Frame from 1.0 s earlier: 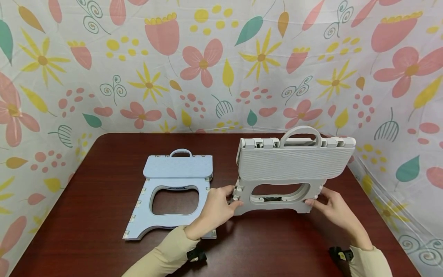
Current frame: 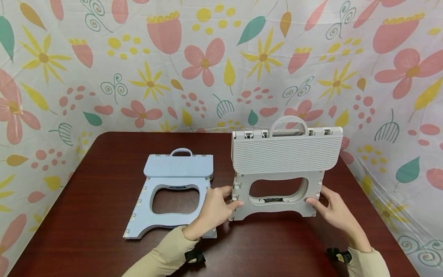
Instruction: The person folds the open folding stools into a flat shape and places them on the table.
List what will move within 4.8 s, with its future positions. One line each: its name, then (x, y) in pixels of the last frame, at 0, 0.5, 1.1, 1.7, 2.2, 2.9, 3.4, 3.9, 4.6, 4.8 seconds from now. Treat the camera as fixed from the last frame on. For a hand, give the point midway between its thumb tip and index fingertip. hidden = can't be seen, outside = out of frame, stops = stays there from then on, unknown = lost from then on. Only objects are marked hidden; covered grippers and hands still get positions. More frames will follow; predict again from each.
gray folding stool: (282, 173) (279, 174) (277, 173) (276, 174) (274, 174) (274, 174) (272, 174) (272, 176) (271, 178) (270, 179)

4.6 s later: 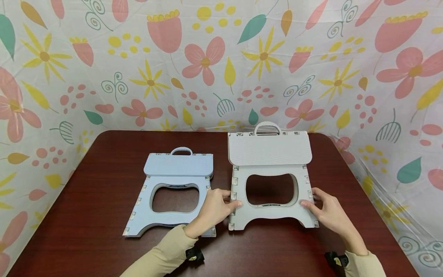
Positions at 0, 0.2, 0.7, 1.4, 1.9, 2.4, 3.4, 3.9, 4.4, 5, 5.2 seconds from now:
gray folding stool: (271, 178) (270, 179) (269, 181) (268, 183) (267, 184) (267, 186) (266, 188) stops
left hand: (247, 202) (247, 203) (246, 205) (245, 206) (244, 208) (241, 209) stops
right hand: (309, 198) (309, 198) (308, 199) (307, 199) (306, 200) (305, 201) (304, 202) stops

